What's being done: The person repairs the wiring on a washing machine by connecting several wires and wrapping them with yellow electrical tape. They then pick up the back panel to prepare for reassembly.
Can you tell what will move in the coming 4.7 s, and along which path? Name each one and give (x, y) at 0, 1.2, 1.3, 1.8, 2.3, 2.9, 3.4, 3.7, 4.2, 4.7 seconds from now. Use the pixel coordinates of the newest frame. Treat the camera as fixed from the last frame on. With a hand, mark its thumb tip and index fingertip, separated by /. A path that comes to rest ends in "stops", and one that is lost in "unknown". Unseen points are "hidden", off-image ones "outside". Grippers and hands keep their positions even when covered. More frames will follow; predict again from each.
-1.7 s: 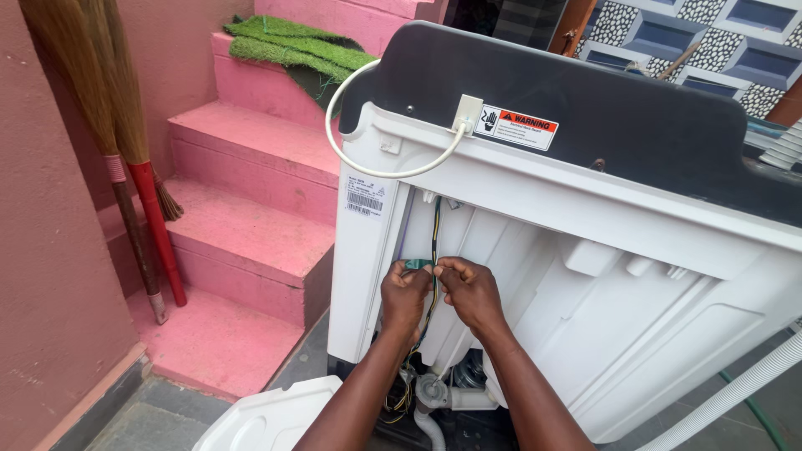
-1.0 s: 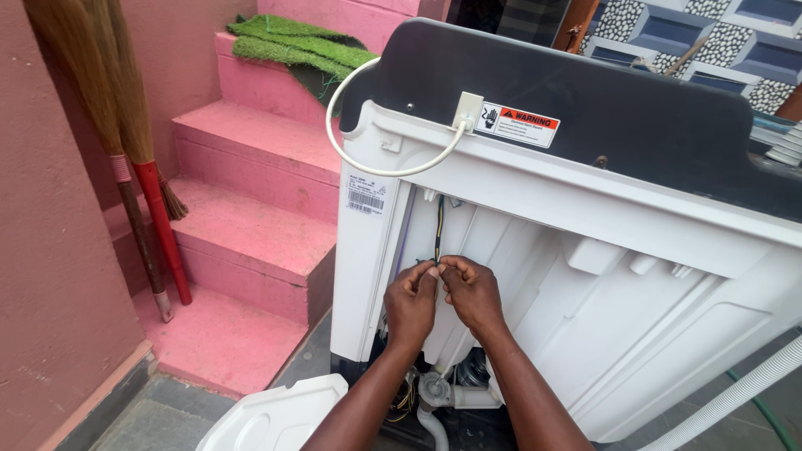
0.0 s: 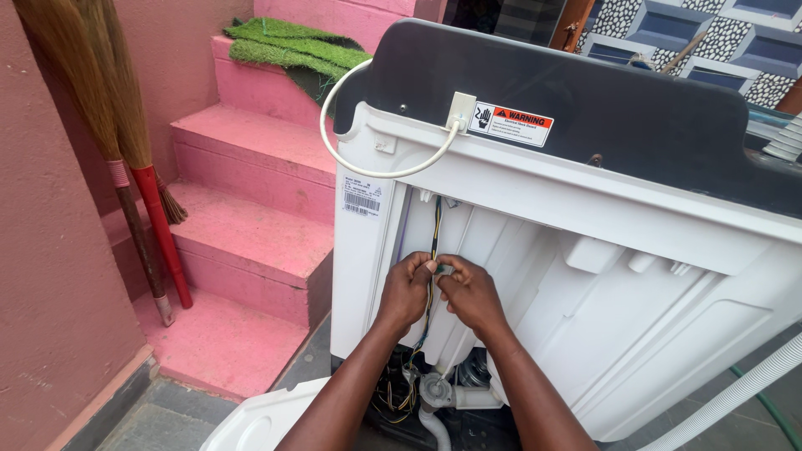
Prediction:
left hand: (432, 263)/(440, 269) (436, 258)/(438, 259) (435, 257)/(437, 257) (439, 261)/(440, 265) (429, 262)/(431, 256) (423, 260)/(433, 251) (427, 263)/(423, 259) (428, 262)/(431, 260) stops
right hand: (438, 277)/(434, 261) (443, 275)/(440, 272) (444, 277)/(440, 271) (437, 286)/(436, 280) (442, 285)/(444, 275) (440, 268)/(436, 266) (440, 267)/(435, 266) (439, 267)/(435, 264) (439, 273)/(435, 266) (439, 229)/(436, 223)

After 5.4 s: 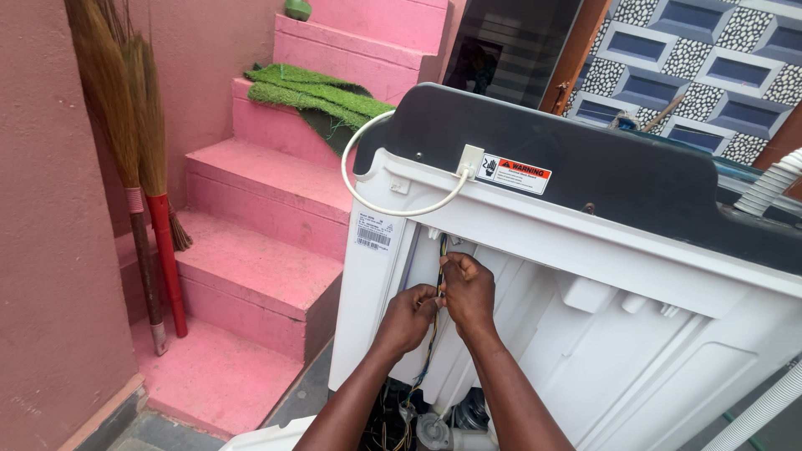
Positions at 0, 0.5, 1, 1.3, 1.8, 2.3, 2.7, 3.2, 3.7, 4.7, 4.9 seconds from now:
left hand: (439, 301)/(441, 303) (435, 302)/(441, 299) (440, 300)/(443, 302) (441, 297)/(441, 299) (440, 298)/(444, 302) (429, 306)/(437, 290) (432, 306)/(435, 288) stops
right hand: (443, 259)/(439, 259) (454, 308)/(452, 287) (448, 308)/(451, 311) (447, 311)/(446, 309) (435, 319)/(441, 306) (446, 326)/(445, 320) (441, 304)/(440, 308) (443, 302)/(439, 303) (443, 302)/(440, 302) (442, 303)/(445, 309) (444, 301)/(446, 308)

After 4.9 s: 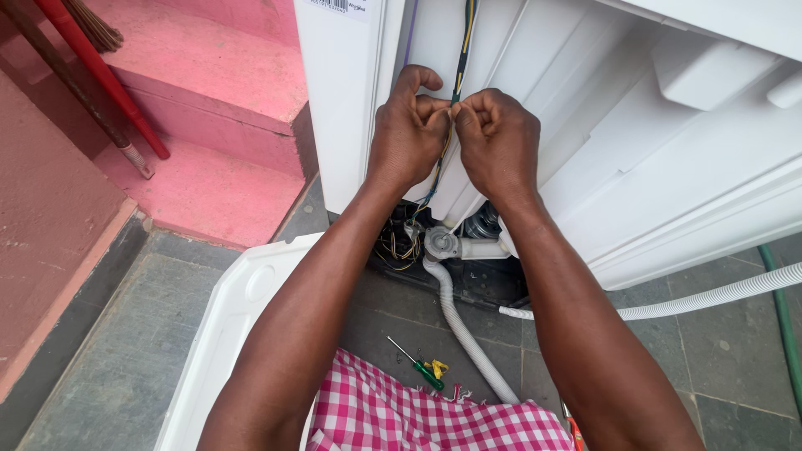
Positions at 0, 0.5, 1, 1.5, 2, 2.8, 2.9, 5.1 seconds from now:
green electrical tape strip: (455, 99) (451, 98) (454, 100) (456, 108) hidden hidden hidden (483, 111)
black and yellow wire bundle: (455, 99) (451, 98) (450, 99) (442, 127) (439, 170) (435, 124) (434, 135) (463, 104)
long yellow tape strip: (437, 368) (437, 368) (437, 368) (437, 368) (439, 369) (436, 373) hidden (464, 278)
short yellow tape strip: (429, 367) (429, 367) (429, 367) (429, 367) (441, 368) (443, 372) hidden (483, 268)
left hand: (447, 110)/(436, 85) (438, 110)/(448, 97) (445, 109)/(443, 99) (431, 114)/(425, 102) (410, 116)/(404, 139) (430, 121)/(430, 124) (435, 134)/(432, 134) (482, 9)/(468, 18)
right hand: (457, 104)/(461, 114) (454, 121)/(448, 101) (457, 113)/(441, 116) (450, 323)/(443, 321) (446, 375)/(440, 374) (440, 349)/(442, 348) (441, 338)/(443, 338) (484, 269)/(481, 270)

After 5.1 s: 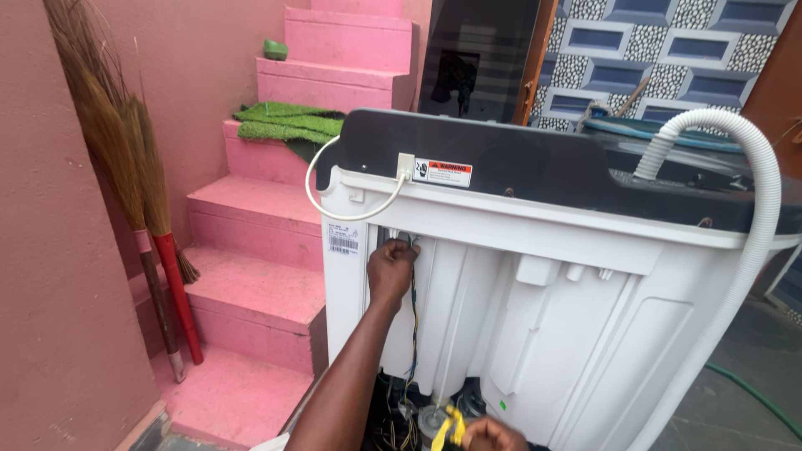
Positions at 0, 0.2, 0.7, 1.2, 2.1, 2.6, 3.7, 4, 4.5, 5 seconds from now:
long yellow tape strip: (441, 435) (445, 400) (459, 390) (442, 439) (422, 387) (401, 387) outside outside stops
short yellow tape strip: (457, 426) (461, 388) (474, 374) (456, 425) (430, 415) (463, 419) (478, 418) (482, 422) (470, 434) (469, 437)
left hand: (418, 249)/(413, 253) (416, 252)/(412, 255) (438, 344)/(437, 332) (450, 423)/(453, 418) (414, 390)/(422, 388) (389, 387)/(393, 385) outside outside (458, 446)/(460, 438) (450, 443)/(447, 437)
right hand: (469, 440)/(467, 441) (474, 406)/(470, 409) (487, 385)/(478, 387) (469, 424)/(464, 431) (436, 425)/(434, 417) (480, 427)/(477, 416) (495, 435)/(490, 421) (500, 430)/(491, 419) (494, 436)/(483, 432) (493, 434)/(485, 433)

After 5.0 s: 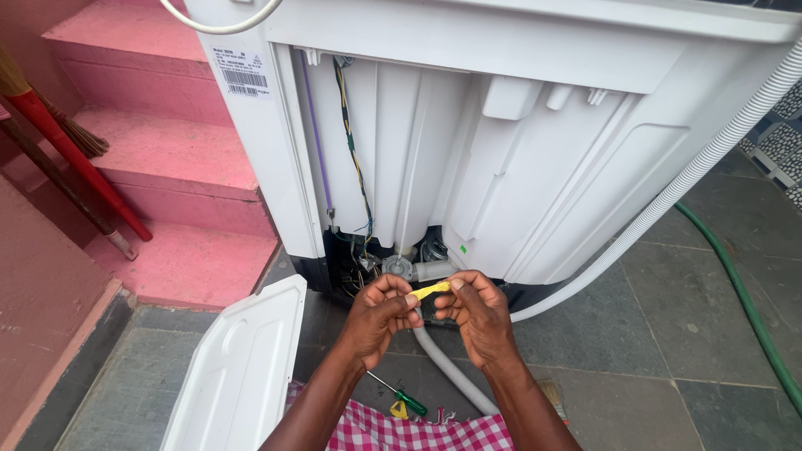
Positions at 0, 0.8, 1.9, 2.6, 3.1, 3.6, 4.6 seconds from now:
long yellow tape strip: (399, 410) (399, 410) (399, 423) (396, 345) (416, 338) (423, 330) (403, 318)
short yellow tape strip: (431, 289) (414, 317) (431, 377) (433, 367) (396, 419) stops
left hand: (413, 295)/(410, 290) (390, 317)/(396, 311) (396, 428)/(398, 420) (394, 351)/(399, 343) (414, 346)/(416, 331) (410, 334)/(408, 321) (396, 302)/(401, 307)
right hand: (457, 282)/(449, 281) (432, 320)/(430, 316) (451, 372)/(445, 368) (443, 360)/(440, 358) (428, 358)/(431, 344) (441, 331)/(433, 327) (421, 314)/(416, 308)

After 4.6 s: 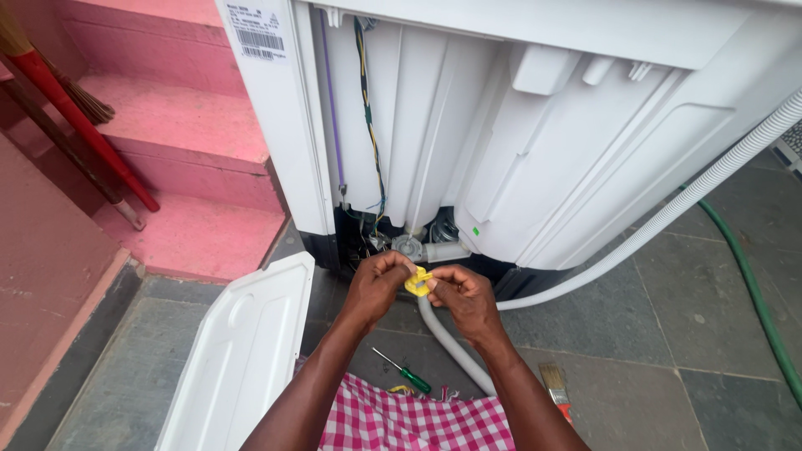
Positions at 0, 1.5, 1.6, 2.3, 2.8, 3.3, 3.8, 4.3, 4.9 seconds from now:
black and yellow wire bundle: (370, 121) (370, 121) (370, 121) (334, 69) outside stops
long yellow tape strip: (419, 282) (402, 210) (401, 198) (367, 133) (363, 145) (367, 123) (399, 109) (411, 90) (394, 93)
left hand: (408, 268)/(413, 275) (377, 201)/(379, 205) (377, 190)/(381, 194) (363, 102)/(378, 129) (379, 113)/(382, 110) (371, 97)/(375, 93) (370, 103)/(376, 95) (397, 143)/(392, 133) (402, 148)/(402, 139)
right hand: (433, 282)/(428, 276) (427, 217)/(430, 206) (424, 204)/(427, 190) (392, 120)/(386, 122) (402, 91)/(399, 90) (375, 105)/(379, 80) (412, 81)/(402, 72) (427, 70)/(415, 59) (408, 84)/(398, 74)

